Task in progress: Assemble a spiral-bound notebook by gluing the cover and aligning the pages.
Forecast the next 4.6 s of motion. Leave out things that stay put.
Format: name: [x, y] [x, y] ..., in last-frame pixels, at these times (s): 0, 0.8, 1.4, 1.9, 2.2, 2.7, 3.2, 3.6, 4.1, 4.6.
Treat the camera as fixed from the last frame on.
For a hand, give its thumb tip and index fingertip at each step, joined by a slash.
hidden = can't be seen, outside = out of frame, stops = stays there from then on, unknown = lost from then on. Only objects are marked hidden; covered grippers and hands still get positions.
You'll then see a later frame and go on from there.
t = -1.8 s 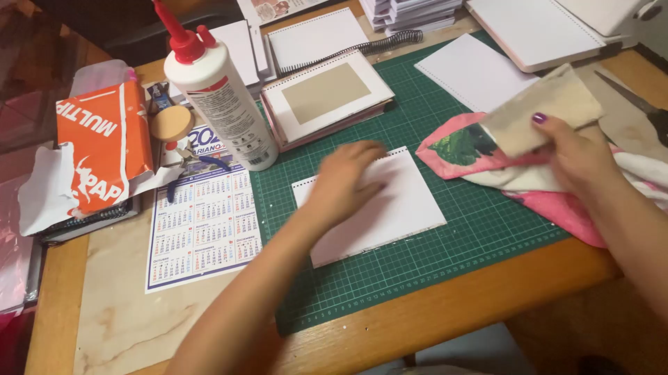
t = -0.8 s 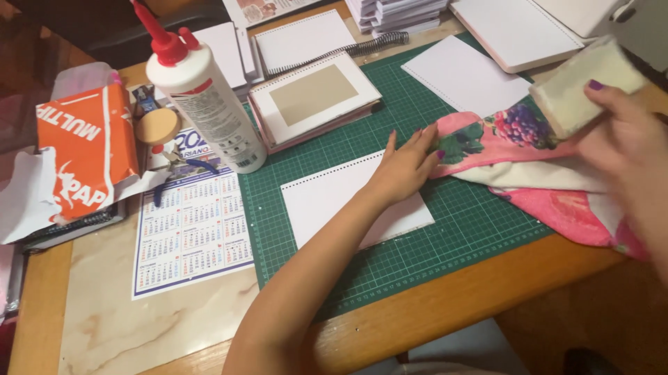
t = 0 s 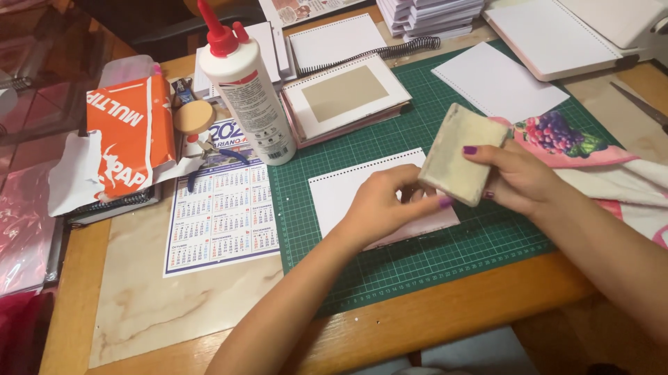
beige rectangular smoothing pad: [463, 155] [430, 165] [353, 186] [335, 219] [328, 218] [294, 241] [311, 225] [290, 225] [320, 224] [303, 172]
left hand: [449, 199]/[427, 202] [356, 183]/[369, 199] [443, 271]/[416, 221] [457, 261]/[424, 207] [452, 258]/[422, 208] [449, 259]/[419, 214] [446, 257]/[418, 223] [441, 254]/[419, 220] [439, 257]/[415, 236] [444, 265]/[420, 242]
right hand: [466, 151]/[454, 133] [438, 165]/[430, 160] [362, 186]/[360, 176] [347, 224]/[330, 218] [345, 220]/[330, 217] [310, 238]/[294, 242] [329, 230]/[312, 228] [307, 229]/[287, 218] [343, 232]/[338, 222] [315, 187]/[313, 170]

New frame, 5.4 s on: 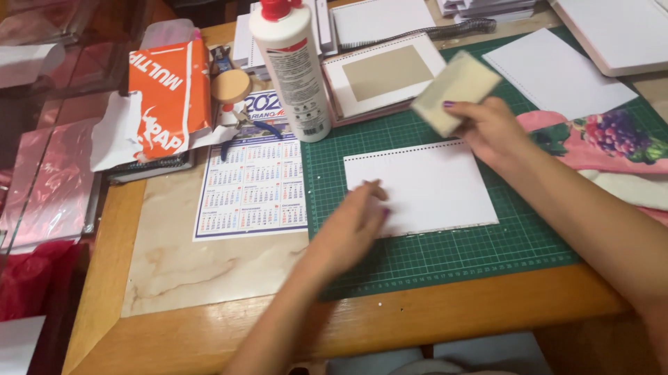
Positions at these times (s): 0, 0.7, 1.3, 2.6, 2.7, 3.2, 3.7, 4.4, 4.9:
beige rectangular smoothing pad: [456, 93] [524, 93] [480, 59] [475, 69] stops
pink and white fruit-print cloth: [605, 161] [605, 161] [605, 161] [636, 175] [636, 168] [631, 136] [651, 110] [667, 156] outside
left hand: [380, 213]/[385, 196] [400, 145]/[399, 155] [376, 136]/[356, 169] [516, 176]/[508, 182] [519, 181]/[510, 186] [542, 165]/[531, 144] [563, 118]/[557, 115] [561, 192]/[558, 160] [567, 114]/[557, 125]
right hand: [441, 102]/[444, 95] [517, 107]/[519, 89] [480, 59]/[487, 50] [648, 207]/[656, 198] [651, 189]/[651, 177] [535, 144]/[541, 143] [629, 103]/outside [590, 171]/[565, 146] [623, 120]/[612, 94]

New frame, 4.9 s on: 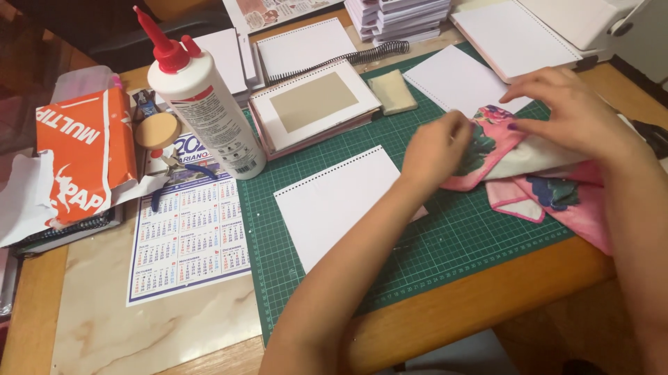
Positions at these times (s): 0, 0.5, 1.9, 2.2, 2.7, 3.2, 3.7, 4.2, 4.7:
pink and white fruit-print cloth: [538, 167] [542, 165] [555, 137] [494, 178] [529, 159] [481, 148] [440, 145] [443, 145] [455, 143]
left hand: [469, 127]/[464, 137] [460, 139]/[459, 139] [363, 196]/[373, 180] [368, 204]/[377, 182] [366, 207]/[378, 178] [369, 209]/[368, 172] [370, 212]/[367, 180] stops
right hand: [516, 126]/[504, 105] [569, 132]/[559, 128] [465, 155]/[460, 140] [420, 227]/[400, 221] [479, 200]/[439, 191] [393, 151]/[385, 148] [359, 153]/[357, 155] [361, 161]/[361, 158] [372, 154]/[372, 153]

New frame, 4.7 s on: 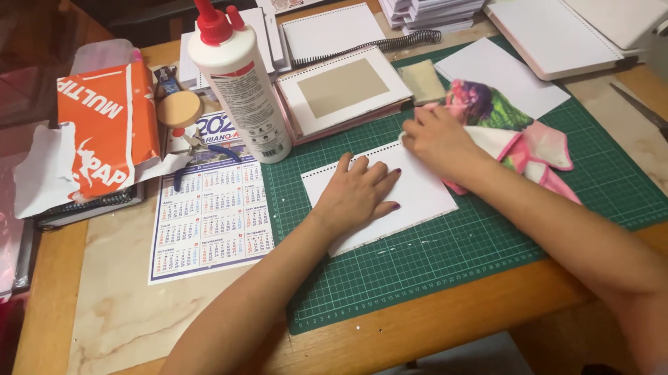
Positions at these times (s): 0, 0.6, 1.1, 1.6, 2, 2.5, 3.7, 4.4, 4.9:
pink and white fruit-print cloth: [499, 141] [517, 171] [536, 174] [472, 202] [542, 195] [567, 216] [416, 182] [411, 177] [466, 166]
left hand: [399, 205]/[395, 173] [389, 195]/[394, 174] [389, 196]/[395, 175] [389, 198]/[398, 170] [389, 198]/[400, 173] [396, 194]/[409, 169] [438, 250]/[431, 232] [440, 253]/[432, 223] [331, 196]/[339, 178]
right hand: [403, 148]/[403, 147] [426, 200]/[417, 201] [455, 210]/[438, 211] [379, 242]/[365, 239] [462, 225]/[433, 218] [496, 190]/[466, 176] [342, 241]/[335, 244] [332, 224]/[318, 223] [414, 207]/[392, 200]

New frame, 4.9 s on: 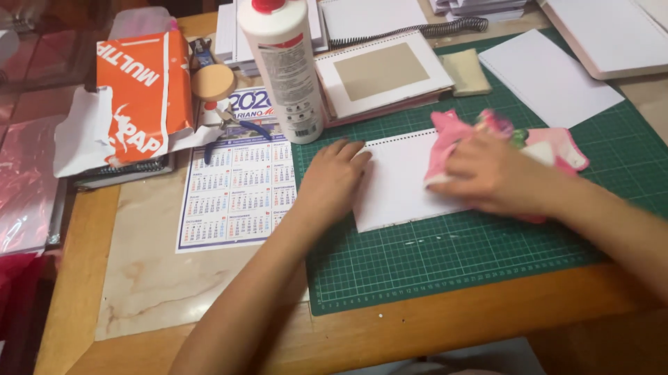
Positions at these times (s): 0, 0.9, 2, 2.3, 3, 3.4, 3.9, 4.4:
pink and white fruit-print cloth: [511, 156] [528, 178] [455, 165] [466, 172] [467, 168] [485, 167] [490, 164] [491, 159]
left hand: [361, 178]/[371, 161] [380, 192]/[380, 163] [358, 236]/[361, 210] [354, 224]/[357, 205] [354, 191]/[340, 155] stops
right hand: [450, 195]/[427, 187] [443, 215]/[420, 208] [360, 175]/[348, 172] [370, 142]/[355, 129] [375, 164]/[363, 158] [395, 145]/[377, 133] [398, 143]/[382, 137] [396, 141]/[387, 137]

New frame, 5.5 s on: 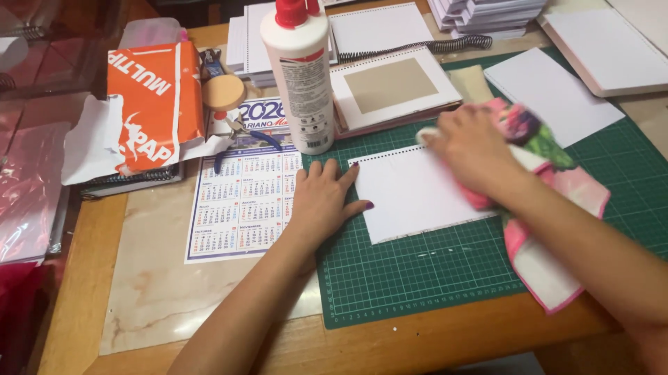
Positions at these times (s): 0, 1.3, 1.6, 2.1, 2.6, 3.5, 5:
pink and white fruit-print cloth: [538, 177] [609, 204] [616, 203] [615, 192] stops
white hole-punched notebook cover: [421, 192] [421, 192] [421, 192] [421, 192] [421, 192] [434, 183] [429, 163]
left hand: [368, 203]/[355, 167] [340, 176]/[340, 177] [348, 183]/[354, 163] [355, 184]/[347, 151] [361, 176]/[347, 149] [380, 180]/[384, 169] [370, 185]/[381, 205]
right hand: [439, 144]/[429, 139] [527, 164]/[508, 159] [516, 169]/[512, 149] [488, 177]/[482, 146] [487, 171]/[500, 130] [506, 172]/[492, 153] [505, 169]/[488, 153]

